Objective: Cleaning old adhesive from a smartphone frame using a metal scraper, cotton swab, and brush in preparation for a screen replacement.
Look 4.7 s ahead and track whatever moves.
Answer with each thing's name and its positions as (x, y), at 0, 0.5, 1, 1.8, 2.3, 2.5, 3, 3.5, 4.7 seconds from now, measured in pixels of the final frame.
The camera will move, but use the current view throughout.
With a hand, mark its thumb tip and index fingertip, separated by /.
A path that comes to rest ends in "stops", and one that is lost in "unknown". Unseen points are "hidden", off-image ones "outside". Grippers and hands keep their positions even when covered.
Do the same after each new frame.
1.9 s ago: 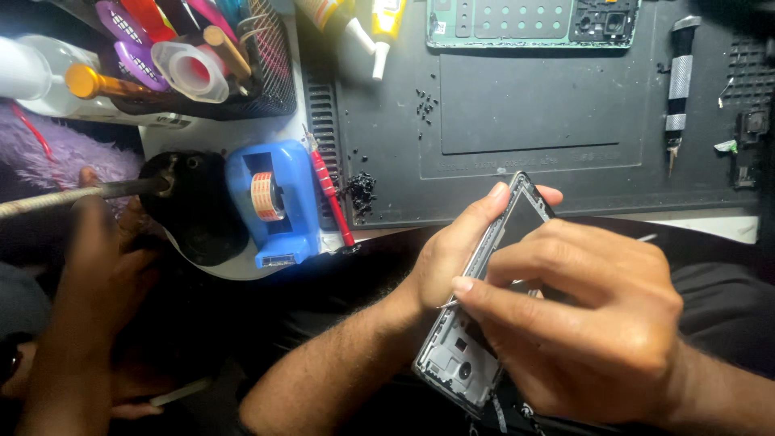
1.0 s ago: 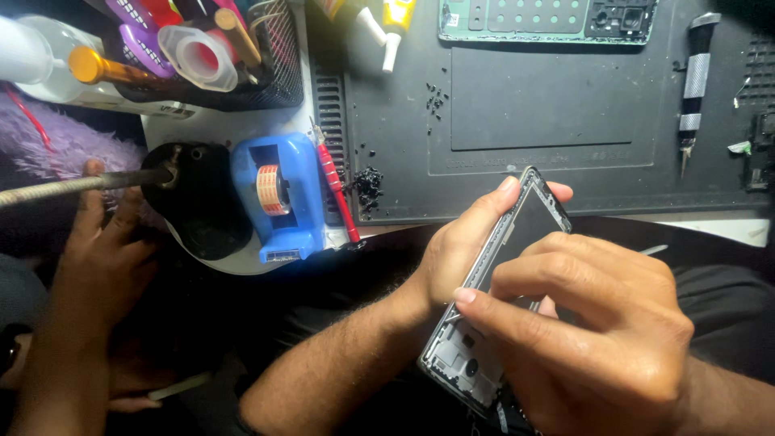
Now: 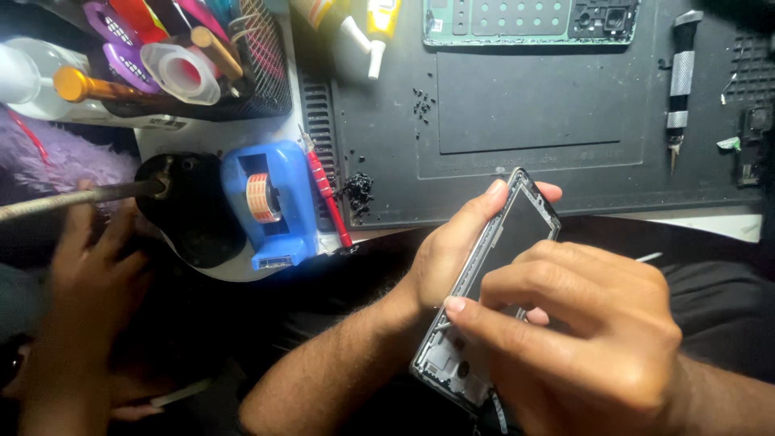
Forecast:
smartphone frame: (489, 286) (491, 288) (491, 287) (491, 289) (488, 289) (485, 286) (498, 283) (522, 199) (513, 241)
thin metal scraper: (545, 293) (550, 283) (537, 285) (533, 292) (611, 195) (650, 143) (733, 90) hidden (622, 245)
left hand: (502, 180)/(559, 192) (504, 181)/(560, 194) (504, 180)/(562, 196) (506, 181)/(566, 197) (499, 178)/(561, 279) (503, 179)/(565, 197) (500, 172)/(580, 181) (445, 67)/(648, 83) (500, 159)/(556, 192)
right hand: (475, 321)/(448, 313) (484, 302)/(461, 294) (469, 316)/(453, 304) (482, 319)/(446, 318) (555, 200)/(536, 197) (592, 126)/(600, 135) (599, 135)/(617, 141) unknown

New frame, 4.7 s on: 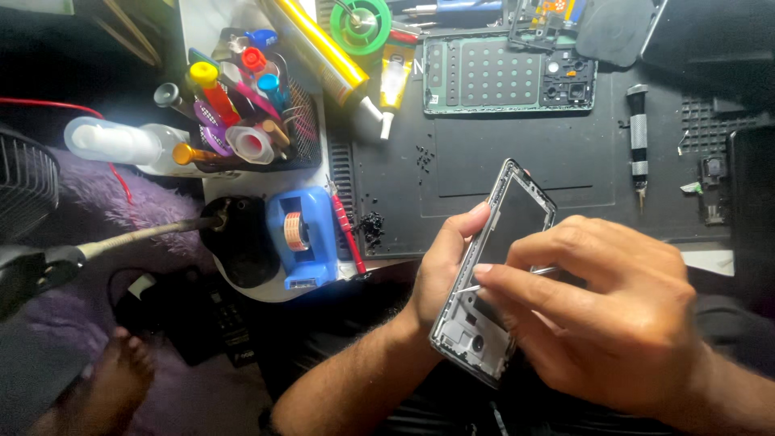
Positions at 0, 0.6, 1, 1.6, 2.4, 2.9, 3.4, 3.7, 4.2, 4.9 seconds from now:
thin metal scraper: (551, 269) (535, 265) (538, 258) (534, 254) (529, 249) (528, 253) (525, 271) (525, 269) (526, 253) (524, 253)
left hand: (484, 204)/(527, 231) (491, 205)/(511, 241) (484, 199)/(532, 225) (491, 209)/(512, 216) (495, 204)/(520, 230) (494, 201)/(532, 230) (493, 201)/(561, 235) (494, 199)/(533, 221) (490, 198)/(510, 248) (489, 201)/(537, 253)
right hand: (493, 284)/(485, 279) (479, 285)/(457, 277) (476, 279)/(464, 265) (480, 267)/(470, 266) (476, 262)/(469, 261) (475, 273)/(467, 262) (463, 290)/(455, 279) (466, 289)/(456, 279) (461, 276)/(454, 267) (458, 279)/(444, 270)

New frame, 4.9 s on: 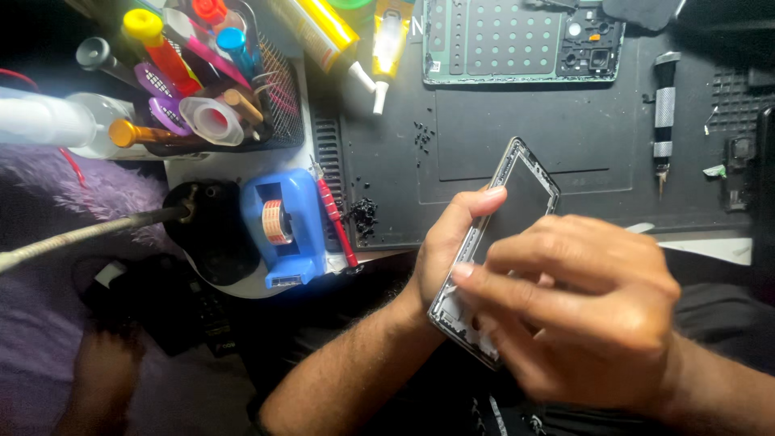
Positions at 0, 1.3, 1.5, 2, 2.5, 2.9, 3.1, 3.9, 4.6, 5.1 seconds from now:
smartphone frame: (498, 253) (499, 252) (500, 253) (500, 251) (503, 257) (512, 297) (517, 306) (534, 301) (588, 228) (561, 262)
thin metal scraper: (547, 260) (557, 265) (557, 260) (550, 268) (530, 255) (519, 246) (521, 246) hidden hidden hidden
left hand: (495, 190)/(549, 249) (504, 191)/(541, 228) (505, 193)/(535, 239) (509, 188)/(536, 232) (522, 197)/(510, 232) (518, 239)/(535, 249) (524, 239)/(545, 254) (525, 216)/(591, 294) (382, 188)/(553, 159) (506, 260)/(520, 196)
right hand: (467, 288)/(452, 277) (475, 289)/(469, 282) (477, 282)/(471, 275) (458, 306)/(449, 284) (456, 313)/(434, 307) (462, 305)/(428, 303) (471, 310)/(433, 297) (528, 227)/(504, 229) (665, 174)/(646, 177) (558, 183)/(530, 171)

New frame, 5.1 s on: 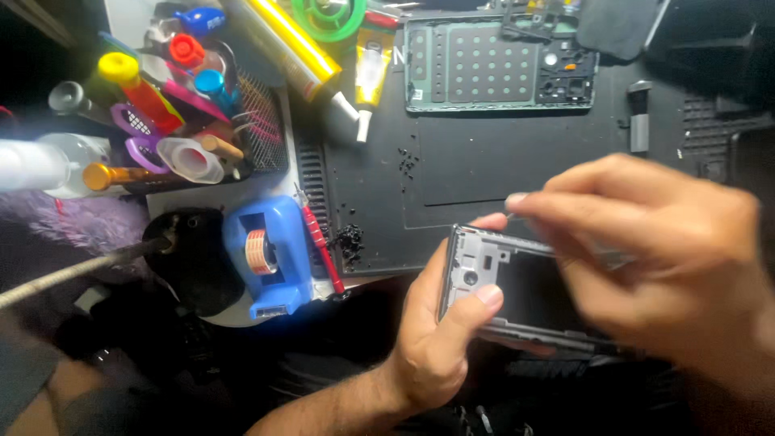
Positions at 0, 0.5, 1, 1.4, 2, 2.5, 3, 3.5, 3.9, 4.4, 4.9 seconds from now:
smartphone frame: (547, 291) (534, 313) (531, 316) (531, 322) (535, 330) (538, 316) (537, 320) (539, 325) stops
thin metal scraper: hidden hidden hidden hidden (556, 244) (560, 260) (562, 261) (562, 259) (581, 279) (585, 272) (570, 263)
left hand: (495, 291)/(506, 224) (494, 312)/(481, 234) (508, 319)/(476, 238) (506, 324)/(492, 239) (505, 340)/(510, 255) (496, 329)/(488, 237) (501, 328)/(489, 235) (505, 337)/(498, 243) (506, 343)/(510, 248) (510, 335)/(502, 241) (508, 337)/(517, 257)
right hand: (541, 215)/(513, 205) (479, 266)/(470, 242) (480, 254)/(469, 253) (488, 268)/(475, 256) (511, 280)/(477, 264) (507, 253)/(482, 260) (486, 265)/(479, 251) (492, 260)/(475, 258) (495, 268)/(490, 263) (496, 258)/(495, 264) (492, 266)/(481, 253)

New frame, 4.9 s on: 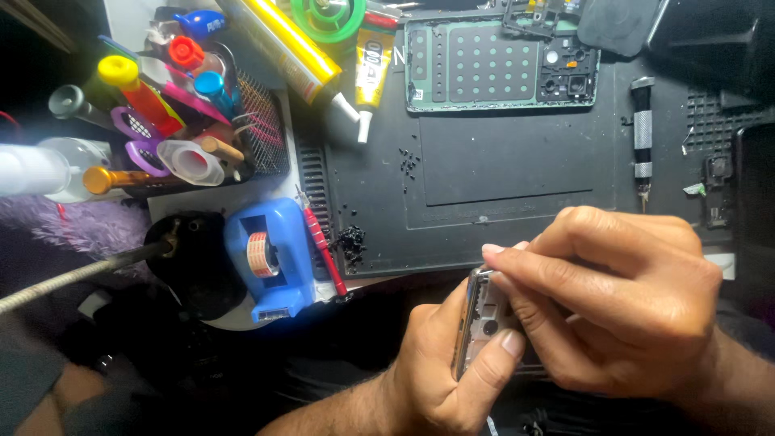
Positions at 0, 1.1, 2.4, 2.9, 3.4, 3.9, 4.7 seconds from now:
smartphone frame: (547, 329) (553, 322) (549, 334) (545, 327) (539, 382) (538, 365) (536, 343)
thin metal scraper: (579, 262) (608, 242) (582, 237) (582, 230) (587, 250) (498, 215) (411, 172)
left hand: (515, 337)/(522, 256) (509, 335)/(525, 244) (508, 344)/(527, 300) (507, 325)/(531, 261) (503, 355)/(491, 344) (513, 327)/(549, 293) (502, 318)/(534, 273)
right hand: (498, 265)/(487, 252) (527, 252)/(513, 250) (518, 278)/(485, 262) (520, 248)/(517, 239) (514, 267)/(513, 277) (423, 223)/(425, 222) (372, 230)/(391, 230)

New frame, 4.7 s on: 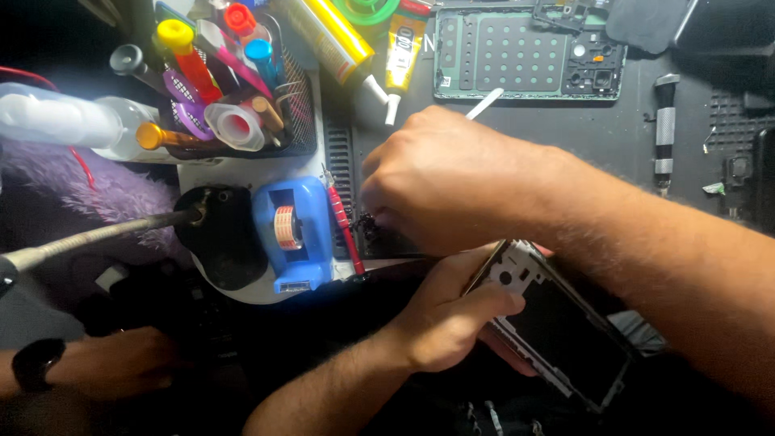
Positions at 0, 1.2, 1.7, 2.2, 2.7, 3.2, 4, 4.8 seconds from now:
smartphone frame: (551, 327) (548, 297) (564, 316) (564, 316) (565, 321) stops
thin metal scraper: (436, 155) hidden (604, 230) (602, 227) (606, 222) (613, 221) (612, 225) (614, 214)
left hand: (519, 301)/(551, 261) (500, 262)/(513, 275) (517, 293)/(536, 284) (521, 294)/(540, 285) (524, 301)/(540, 297) (523, 303)/(542, 293) (525, 305)/(536, 303) (523, 303)/(542, 290)
right hand: (395, 210)/(413, 212) (429, 312)/(374, 199) (523, 230)/(531, 227) (524, 228)/(528, 225) (533, 232)/(520, 232) (532, 235)/(532, 230) (534, 240)/(527, 232) (534, 231)/(530, 234)

